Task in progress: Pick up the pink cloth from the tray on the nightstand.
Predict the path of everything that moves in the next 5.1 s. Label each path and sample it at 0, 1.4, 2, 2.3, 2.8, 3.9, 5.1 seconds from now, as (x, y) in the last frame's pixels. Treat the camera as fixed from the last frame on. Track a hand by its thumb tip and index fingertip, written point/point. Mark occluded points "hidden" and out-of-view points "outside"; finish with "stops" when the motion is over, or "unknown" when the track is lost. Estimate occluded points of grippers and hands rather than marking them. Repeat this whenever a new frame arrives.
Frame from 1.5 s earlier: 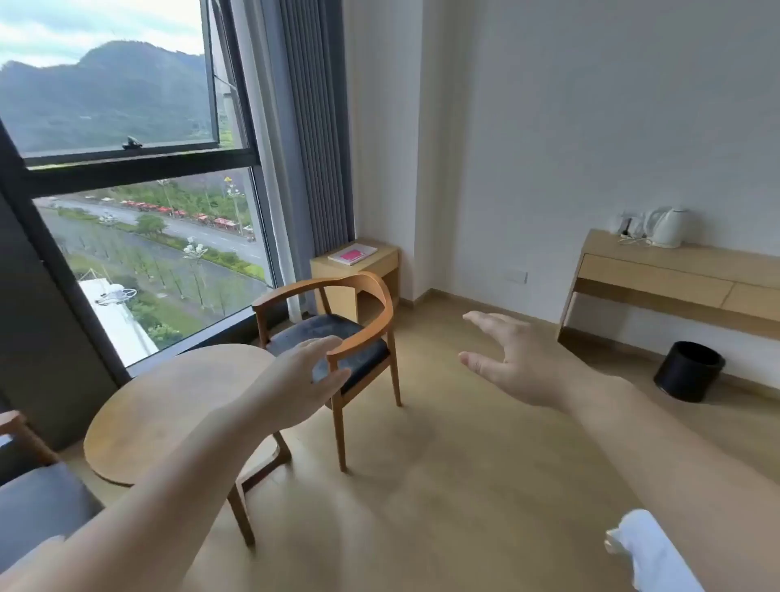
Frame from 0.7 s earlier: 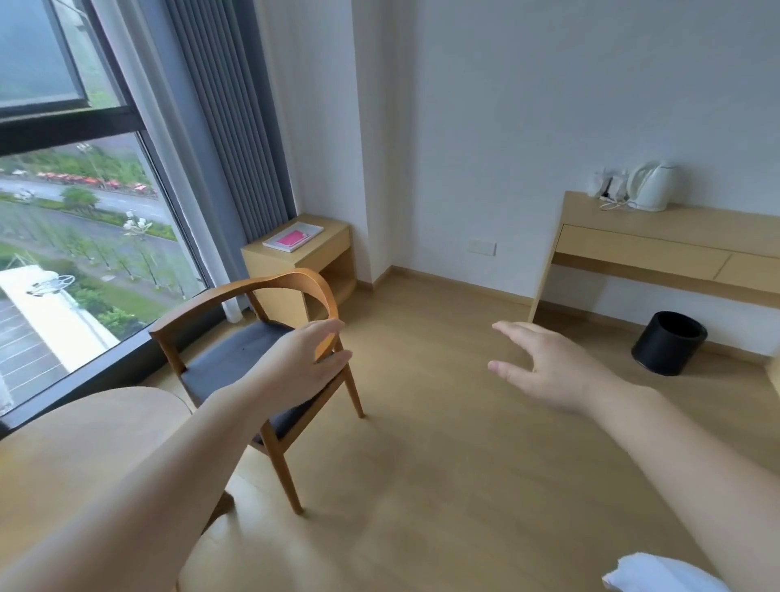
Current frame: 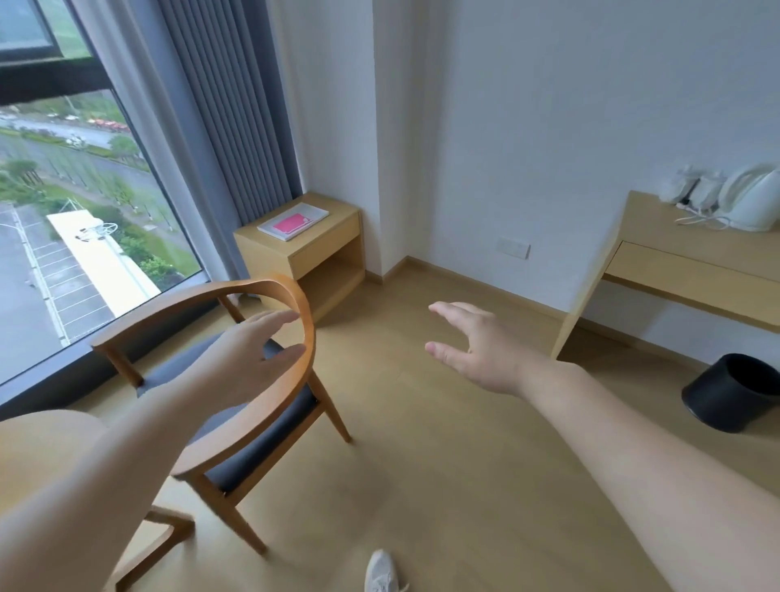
pink cloth with white trim: (291, 223) (291, 223) (291, 223) (291, 223) (291, 223) (294, 225) (221, 131)
left hand: (301, 347)/(298, 307) (368, 186)/(361, 181) (321, 154)/(313, 152) (310, 153)/(301, 152) (290, 165)/(282, 167) (276, 226)/(275, 228) (208, 130)/(207, 135)
right hand: (427, 341)/(429, 301) (409, 158)/(400, 151) (350, 132)/(343, 128) (334, 130)/(326, 127) (309, 148)/(300, 149) (300, 216)/(295, 218) (225, 122)/(223, 127)

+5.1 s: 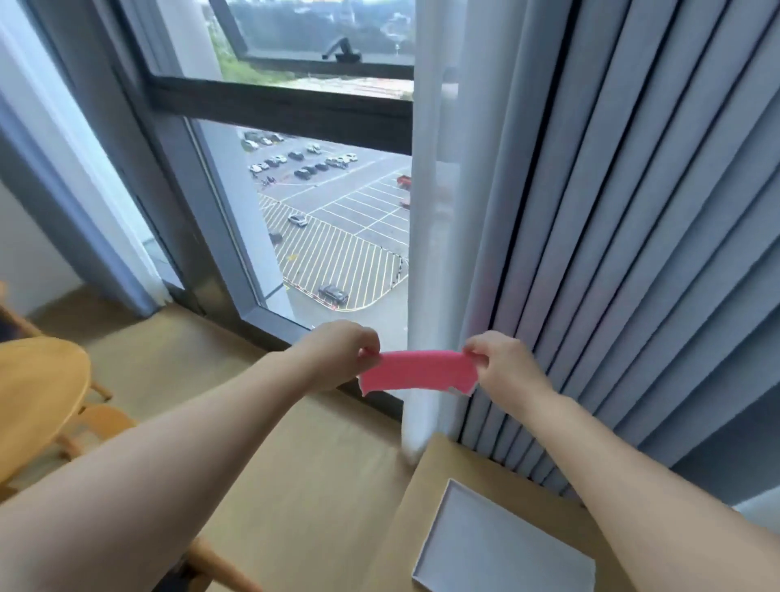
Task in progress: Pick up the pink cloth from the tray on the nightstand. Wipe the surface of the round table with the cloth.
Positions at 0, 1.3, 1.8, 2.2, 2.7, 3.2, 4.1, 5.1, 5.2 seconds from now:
pink cloth with white trim: (418, 371) hidden hidden hidden hidden outside outside outside outside

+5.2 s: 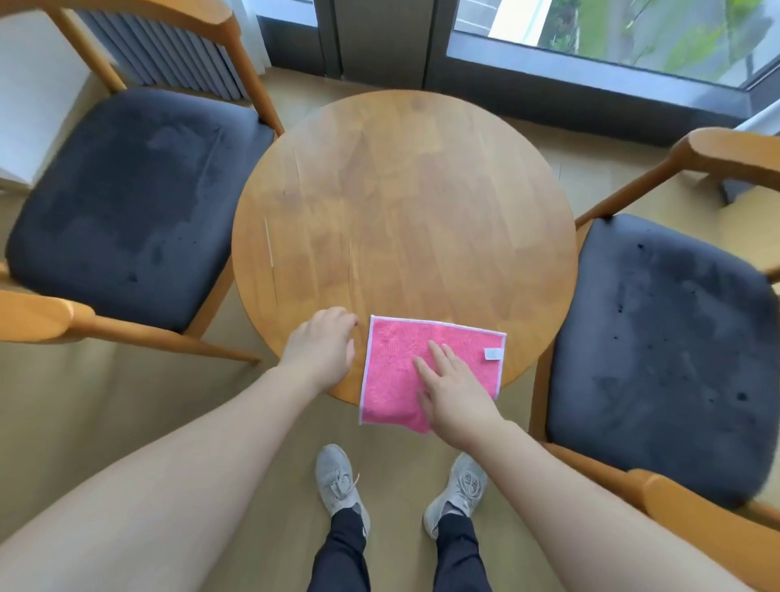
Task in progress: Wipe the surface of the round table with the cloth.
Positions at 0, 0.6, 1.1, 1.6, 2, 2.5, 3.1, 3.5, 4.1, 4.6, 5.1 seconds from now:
pink cloth with white trim: (429, 371) (471, 341) (509, 308) (527, 282) (458, 309) (474, 278) (529, 229) (506, 247) (453, 257) (473, 224) (517, 176)
left hand: (350, 334)/(355, 316) (383, 296)/(377, 263) (392, 267)/(384, 233) (387, 268)/(385, 237) (385, 261)/(381, 232) (383, 258)/(378, 230) (379, 260)/(375, 230) (381, 258)/(374, 233) (382, 225)/(375, 197) stops
right hand: (418, 384)/(416, 349) (440, 346)/(455, 310) (486, 311)/(503, 278) (512, 285)/(538, 264) (426, 309)/(447, 278) (445, 283)/(459, 249) (511, 227)/(534, 203) (476, 243)/(501, 218) (420, 255)/(441, 224) (437, 224)/(456, 192) (493, 171)/(520, 150)

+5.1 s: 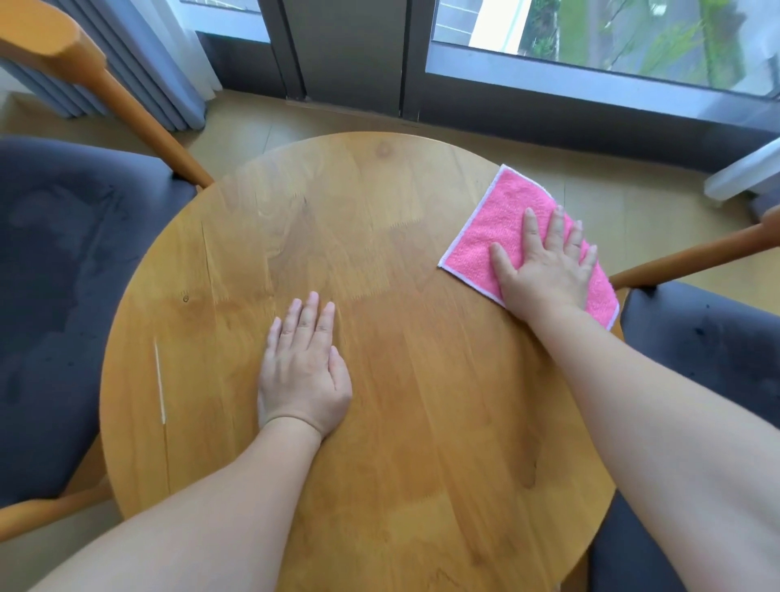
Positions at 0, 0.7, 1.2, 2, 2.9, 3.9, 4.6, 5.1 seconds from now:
pink cloth with white trim: (530, 250) (433, 312) (436, 297) (423, 180) (388, 320) (293, 192) (303, 297) (342, 361)
left hand: (331, 347)/(323, 302) (326, 341)/(307, 303) (322, 338)/(306, 302) (315, 339)/(299, 306) (193, 432)/(174, 380) (173, 436)/(163, 390) (172, 435)/(155, 389) (157, 439)/(144, 393)
right hand: (495, 245)/(532, 210) (382, 312)/(415, 262) (379, 300)/(412, 249) (378, 188)/(404, 146) (337, 348)/(357, 283) (238, 209)/(265, 159) (256, 330)/(270, 267) (293, 390)/(308, 320)

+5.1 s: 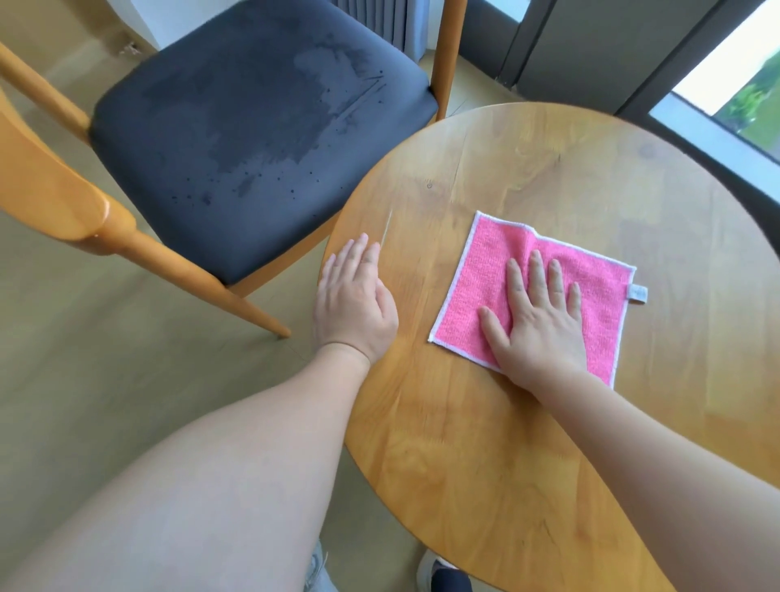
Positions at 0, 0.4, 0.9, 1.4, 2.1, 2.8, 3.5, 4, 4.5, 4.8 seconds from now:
pink cloth with white trim: (536, 305) (479, 213) (408, 218) (448, 315) (455, 347) (379, 343) (479, 507) (521, 532) (527, 517) (488, 496)
left hand: (374, 279)/(372, 240) (345, 280)/(342, 248) (290, 304)/(293, 275) (289, 351)/(293, 321) (256, 370)/(263, 336) (235, 397)/(241, 360) (343, 434)/(346, 386) (428, 469)/(440, 436) (503, 483)/(522, 471) (463, 470)/(462, 458)
right hand: (484, 306)/(516, 258) (428, 217)/(461, 175) (356, 230)/(380, 180) (399, 332)/(418, 276) (397, 355)/(432, 300) (316, 360)/(346, 300) (420, 531)/(445, 455) (483, 573)/(492, 484) (505, 544)/(534, 543) (505, 528)/(515, 519)

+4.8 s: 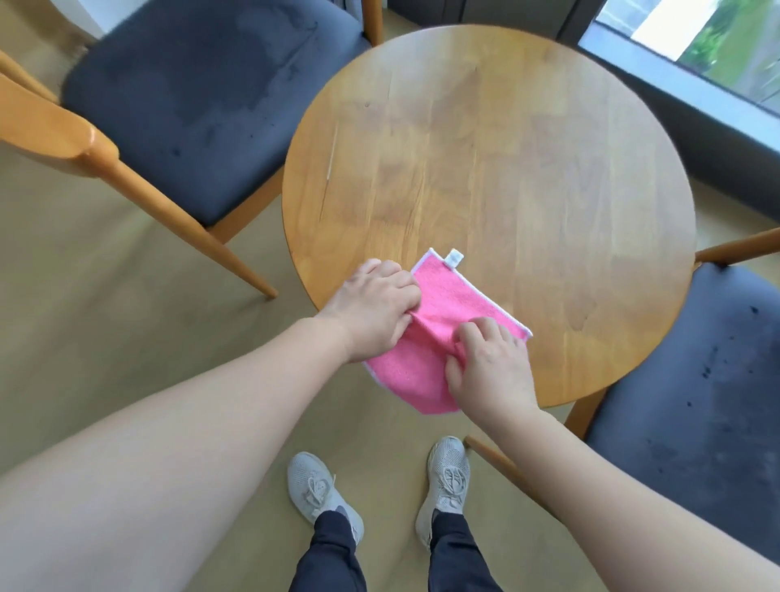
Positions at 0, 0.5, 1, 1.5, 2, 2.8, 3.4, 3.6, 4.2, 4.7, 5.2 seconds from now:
pink cloth with white trim: (439, 334) (262, 284) (215, 270) (280, 210) (286, 191) (308, 125) (344, 78) (364, 64) (437, 38) (505, 40) (571, 62)
left hand: (414, 313)/(414, 308) (248, 293)/(224, 314) (183, 256)/(205, 267) (275, 195)/(273, 208) (287, 180)/(269, 181) (310, 111)/(302, 116) (347, 73)/(336, 80) (365, 61)/(351, 66) (438, 31)/(424, 37) (507, 28)/(488, 35) (576, 52)/(560, 58)
right hand: (456, 360)/(464, 351) (288, 267)/(289, 263) (242, 297)/(226, 277) (339, 211)/(324, 197) (396, 164)/(380, 156) (415, 128)/(403, 120) (478, 121)/(465, 115) (501, 116)/(488, 110) (538, 107)/(524, 96) (584, 133)/(573, 118) (638, 152)/(626, 138)

